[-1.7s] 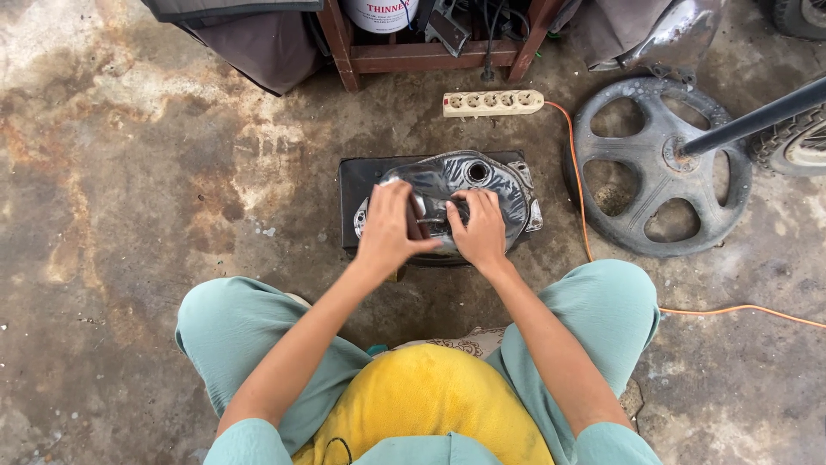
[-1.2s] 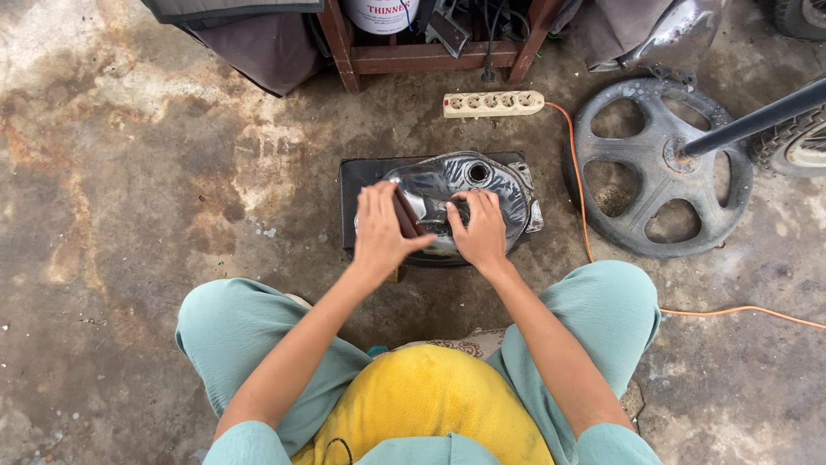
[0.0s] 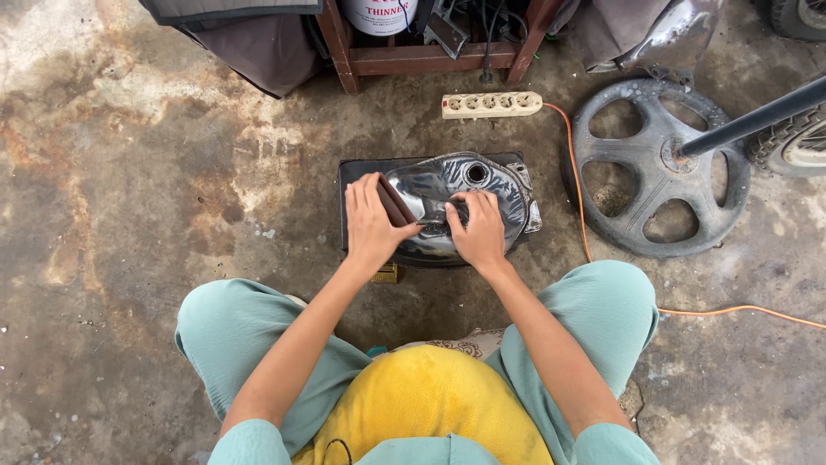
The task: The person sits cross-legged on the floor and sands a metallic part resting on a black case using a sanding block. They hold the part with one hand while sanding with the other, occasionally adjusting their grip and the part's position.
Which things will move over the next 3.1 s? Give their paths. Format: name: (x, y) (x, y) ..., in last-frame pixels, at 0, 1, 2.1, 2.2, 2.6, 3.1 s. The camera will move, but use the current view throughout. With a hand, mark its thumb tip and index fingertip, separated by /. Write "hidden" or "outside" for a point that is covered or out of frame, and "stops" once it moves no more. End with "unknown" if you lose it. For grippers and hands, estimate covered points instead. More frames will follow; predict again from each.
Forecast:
brown sanding block: (395, 205) (427, 223) (431, 229) (431, 228) (399, 209) (390, 196)
left hand: (418, 227)/(378, 174) (452, 256)/(412, 188) (455, 266)/(420, 191) (454, 269)/(421, 189) (435, 238)/(378, 172) (424, 220)/(365, 161)

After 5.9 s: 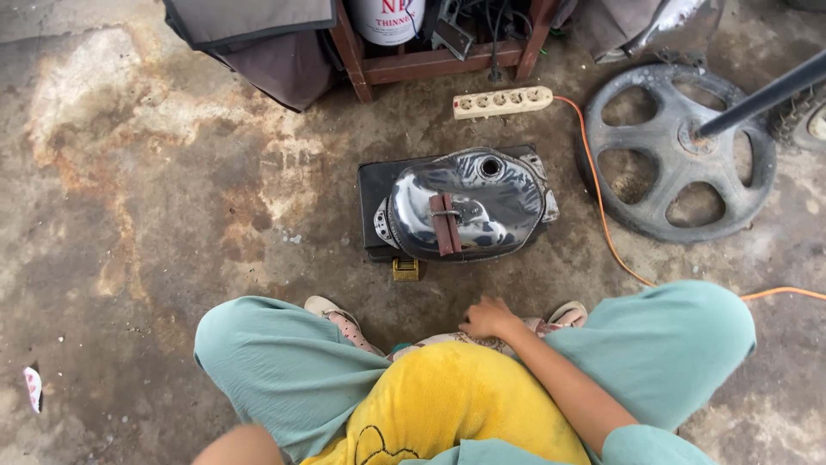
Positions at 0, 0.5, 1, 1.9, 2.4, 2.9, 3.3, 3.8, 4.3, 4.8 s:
brown sanding block: (445, 225) (445, 225) (445, 225) (445, 225) (445, 225) (429, 203) (404, 178) (389, 150) (368, 123) (376, 114)
patterned seat cushion: (462, 341) (446, 354) (447, 362) (460, 354) (450, 337) stops
right hand: (460, 327)/(471, 325) (451, 337)/(474, 338) (477, 383)/(469, 376) (492, 373)/(499, 373) (467, 305)/(472, 277) (426, 231)/(425, 200) (433, 262)/(434, 233) (406, 254)/(412, 218) (370, 223)/(387, 176) (375, 206)/(397, 159)

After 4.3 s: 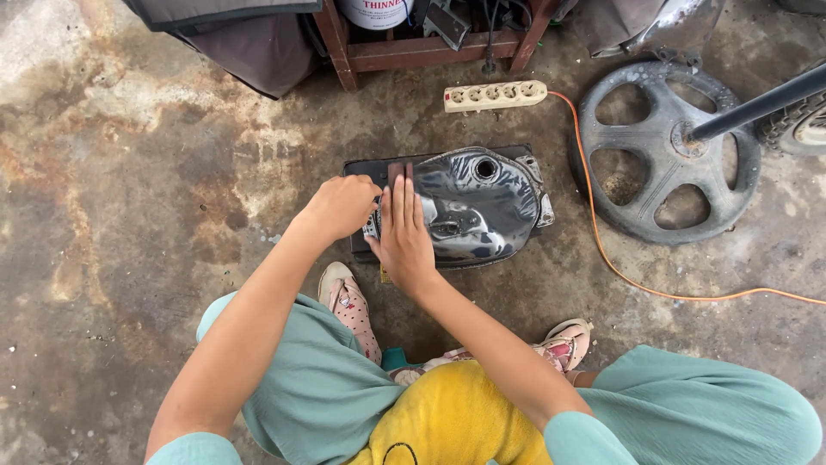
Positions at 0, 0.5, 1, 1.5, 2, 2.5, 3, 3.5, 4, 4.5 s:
brown sanding block: (400, 181) (402, 161) (397, 170) (398, 168) (404, 182) (395, 200) (405, 212) (406, 210) (402, 185) (409, 169)
left hand: (375, 205)/(374, 194) (351, 195)/(359, 187) (352, 199)/(361, 190) (361, 200)/(364, 191) (361, 202)/(363, 195) (363, 207)/(364, 198) (363, 210)/(363, 199) (364, 212)/(363, 199) (363, 210)/(360, 195) (360, 212)/(356, 197)
right hand: (369, 238)/(389, 190) (372, 217)/(398, 169) (370, 237)/(397, 187) (370, 230)/(395, 182) (379, 246)/(399, 195) (379, 265)/(395, 215) (386, 278)/(402, 227) (384, 271)/(401, 220) (375, 250)/(395, 198) (376, 234)/(400, 183)

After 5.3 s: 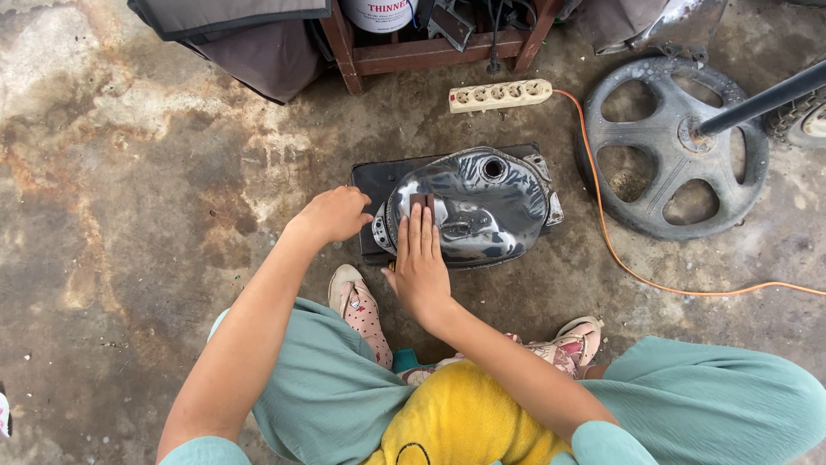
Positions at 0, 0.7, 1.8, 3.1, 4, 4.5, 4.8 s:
brown sanding block: (422, 207) (420, 192) (421, 191) (421, 174) (429, 207) (425, 204) (421, 178)
right hand: (384, 270)/(404, 215) (382, 253)/(405, 200) (387, 252)/(407, 199) (385, 232)/(407, 181) (397, 267)/(414, 215) (392, 265)/(410, 214) (388, 238)/(406, 186)

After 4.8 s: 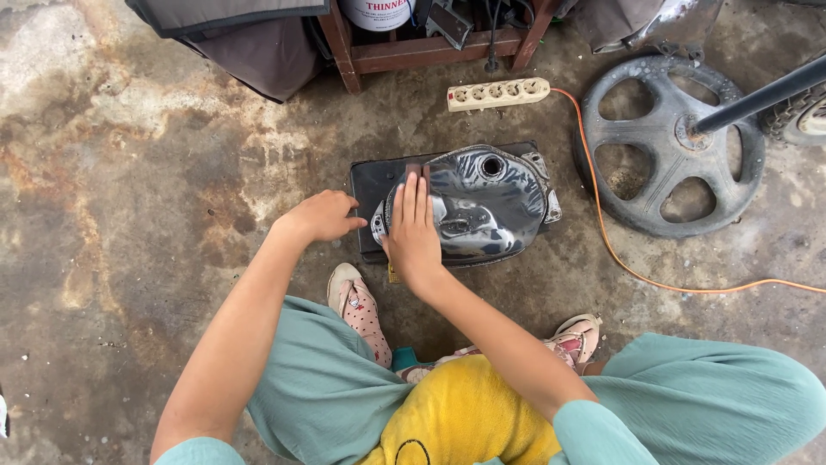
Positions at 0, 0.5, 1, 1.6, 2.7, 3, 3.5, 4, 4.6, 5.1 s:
brown sanding block: (417, 178) (419, 189) (425, 201) (425, 194) (426, 201) (428, 192) (425, 190) (419, 176) stops
right hand: (385, 238)/(402, 186) (388, 250)/(404, 199) (394, 262)/(409, 210) (392, 256)/(408, 203) (392, 261)/(410, 211) (392, 252)/(412, 201) (390, 251)/(409, 201) (390, 237)/(406, 186) stops

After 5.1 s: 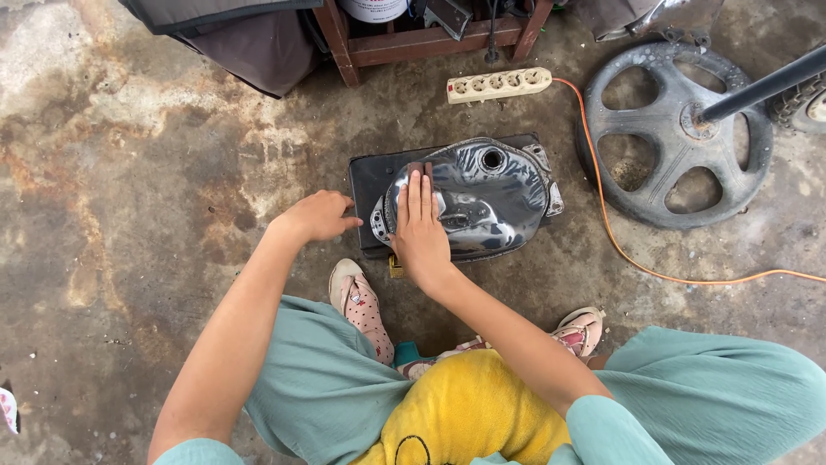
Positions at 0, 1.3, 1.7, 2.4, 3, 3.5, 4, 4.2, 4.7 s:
brown sanding block: (419, 176) (420, 185) (404, 172) (418, 177) (420, 195) (419, 195) (412, 177) (419, 199) (422, 200)
right hand: (392, 238)/(406, 188) (394, 249)/(403, 195) (388, 236)/(394, 185) (388, 240)/(403, 186) (391, 259)/(401, 203) (394, 257)/(402, 203) (391, 242)/(398, 187) (401, 262)/(406, 209) (401, 261)/(409, 208)

